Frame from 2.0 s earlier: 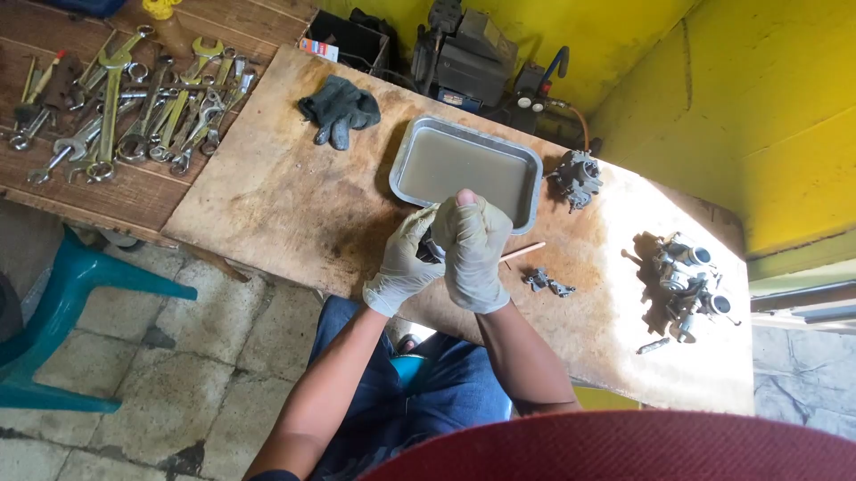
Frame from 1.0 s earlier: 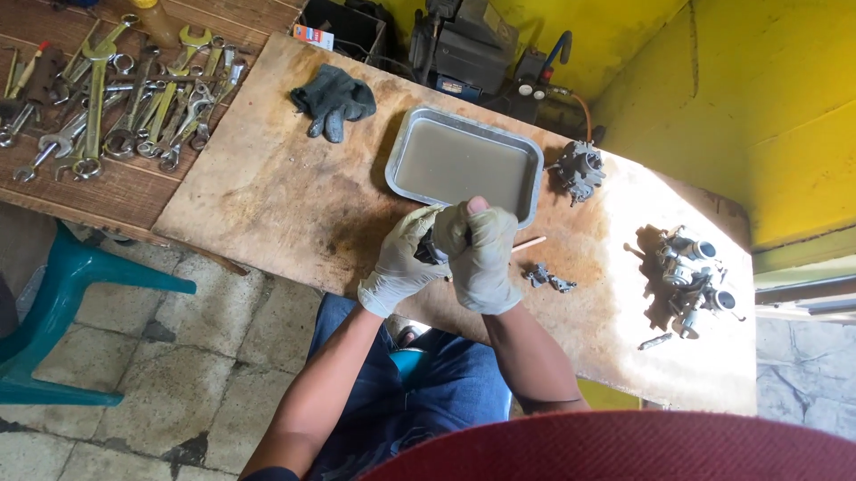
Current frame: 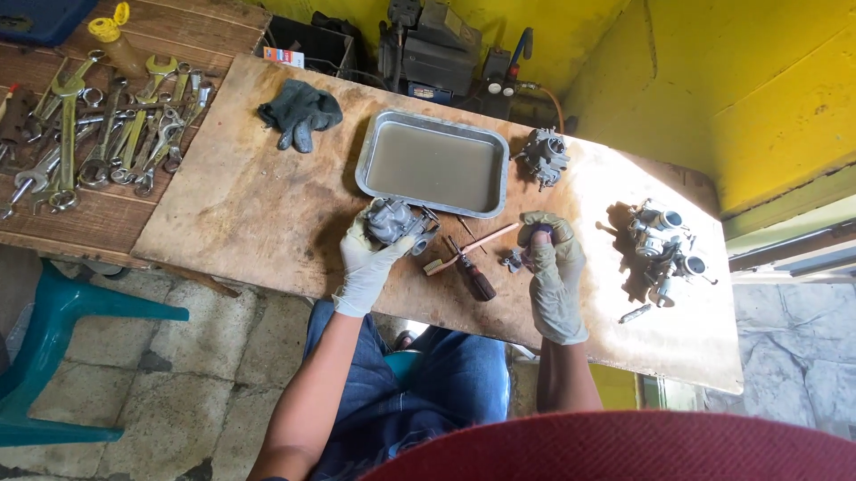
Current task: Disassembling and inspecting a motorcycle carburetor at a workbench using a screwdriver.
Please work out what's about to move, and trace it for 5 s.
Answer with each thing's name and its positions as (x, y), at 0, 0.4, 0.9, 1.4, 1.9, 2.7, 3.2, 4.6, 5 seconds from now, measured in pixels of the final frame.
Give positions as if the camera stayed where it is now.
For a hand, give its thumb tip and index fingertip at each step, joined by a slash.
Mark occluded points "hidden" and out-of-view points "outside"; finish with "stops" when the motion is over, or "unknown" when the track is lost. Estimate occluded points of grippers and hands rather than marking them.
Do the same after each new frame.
grey metal carburetor with round cap: (397, 224) (395, 221) (391, 221) (402, 228) (529, 215) (605, 201) (600, 203) (400, 248) (376, 241)
purple-handled screwdriver: (538, 234) (476, 235) (490, 254) stops
left hand: (422, 237)/(388, 206) (415, 233)/(381, 205) (394, 223)/(368, 208) (411, 227)/(381, 214) (402, 217)/(412, 200) (372, 230)/(386, 211) (368, 235)/(383, 211) (398, 258)/(372, 210) (393, 266)/(351, 211)
right hand: (535, 230)/(523, 219) (471, 240)/(478, 210) (420, 265)/(460, 198) (399, 253)/(435, 199) (531, 230)/(539, 205) (579, 204)/(633, 207) (576, 215)/(648, 194) (388, 273)/(391, 209) (372, 277)/(371, 214)

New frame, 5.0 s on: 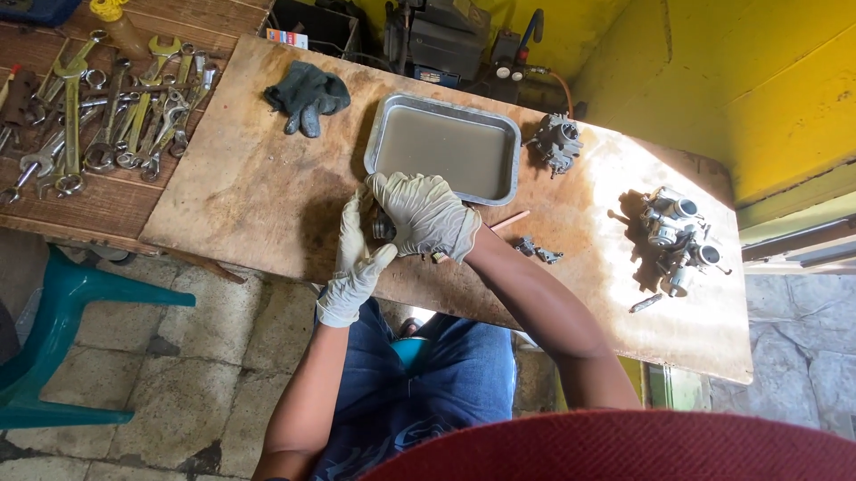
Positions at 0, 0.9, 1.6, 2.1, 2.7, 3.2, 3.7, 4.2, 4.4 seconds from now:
grey metal carburetor with round cap: (387, 227) (402, 223) (406, 208) (402, 206) (401, 207) (409, 216) (408, 216) (388, 208) (388, 208)
small grey metal carburetor cover: (526, 246) (526, 246) (526, 246) (526, 246) (534, 234) (535, 233) (535, 229) (474, 238) (438, 240)
left hand: (403, 252)/(360, 197) (416, 247)/(382, 195) (418, 217)/(394, 180) (416, 217)/(390, 181) (391, 203)/(387, 180) (382, 197)/(397, 187) (379, 192)/(397, 186) (355, 192)/(354, 194) (346, 198)/(349, 194)
right hand: (382, 264)/(382, 199) (421, 242)/(407, 185) (559, 250)/(565, 238) (533, 257)/(542, 233) (530, 242)/(537, 230) (536, 242)/(540, 238) (547, 236)/(545, 228) (471, 240)/(473, 235) (437, 243)/(439, 234)

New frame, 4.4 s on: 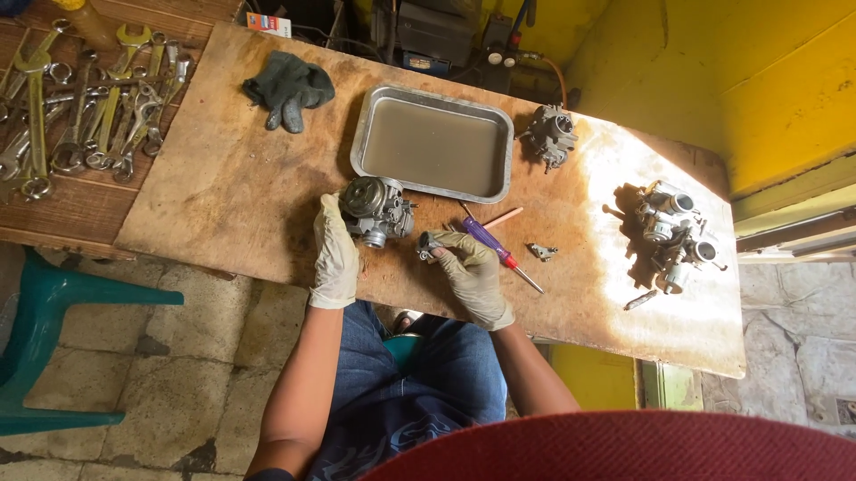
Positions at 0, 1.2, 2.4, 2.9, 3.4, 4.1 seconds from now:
small grey metal carburetor cover: (428, 246) (422, 230) (410, 223) (413, 219) (424, 210) (419, 207)
left hand: (332, 201)/(335, 195) (349, 248)/(329, 194) (330, 220)/(325, 197) (322, 207)/(322, 194) stops
right hand: (427, 249)/(429, 239) (425, 231)/(428, 224) (410, 221)/(413, 214) (414, 218)/(415, 214) (425, 216)/(425, 220) (423, 213)/(426, 218)

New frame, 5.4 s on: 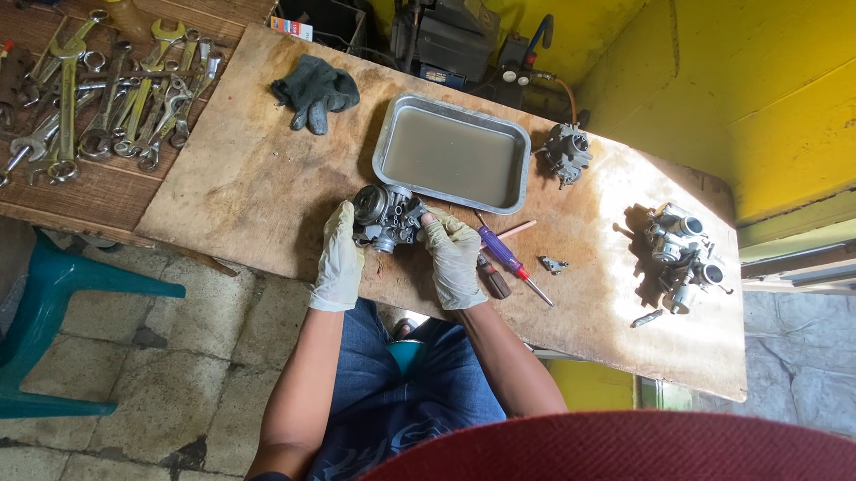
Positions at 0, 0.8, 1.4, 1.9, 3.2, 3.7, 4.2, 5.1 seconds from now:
left hand: (350, 206)/(347, 196) (352, 220)/(351, 200) (350, 223)/(351, 202) (349, 215)/(348, 198) (354, 231)/(347, 202) stops
right hand: (419, 211)/(419, 210) (421, 216)/(426, 208) (419, 214)/(418, 202) (412, 221)/(410, 206) (413, 222)/(407, 203) (412, 217)/(413, 191) (416, 220)/(413, 202) (416, 223)/(413, 192)

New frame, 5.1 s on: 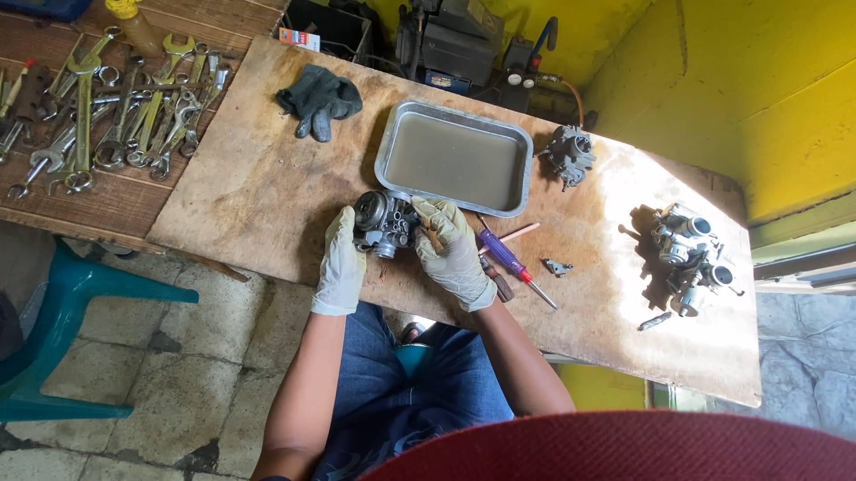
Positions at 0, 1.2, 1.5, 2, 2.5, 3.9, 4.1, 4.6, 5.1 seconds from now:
short brown-handled screwdriver: (498, 282) (498, 282) (498, 282) (489, 273) (487, 254) (449, 218) (443, 203) (450, 209) (444, 211)
left hand: (360, 234)/(349, 207) (374, 197)/(370, 180) (392, 199)/(380, 177) (392, 195)/(382, 197) (408, 211)/(380, 199) stops
right hand: (415, 228)/(410, 196) (388, 250)/(412, 193) (390, 247)/(413, 193) (482, 307)/(488, 260) (492, 268)/(495, 249) (456, 228)/(460, 201) (444, 209)/(446, 161) (442, 211)/(463, 204) (425, 212)/(425, 200)

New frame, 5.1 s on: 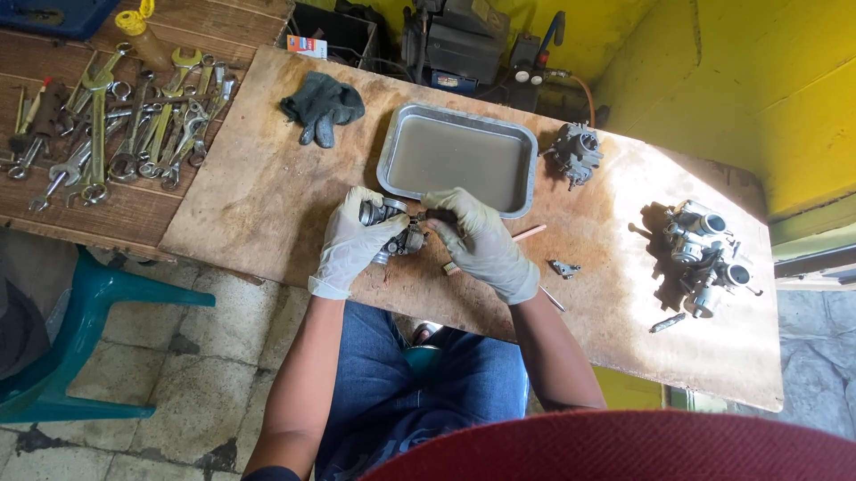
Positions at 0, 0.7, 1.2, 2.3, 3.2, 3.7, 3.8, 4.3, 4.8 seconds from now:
short brown-handled screwdriver: (439, 215) (439, 218) (440, 216) (440, 219) (444, 220) (445, 222) (443, 220) (456, 225) (445, 243)
right hand: (424, 216)/(423, 204) (431, 220)/(436, 208) (429, 215)/(419, 187) (431, 231)/(428, 200) (433, 227)/(446, 210) (431, 234)/(440, 209) (434, 228)/(455, 214) (444, 222)/(457, 213) (431, 245)/(438, 230)

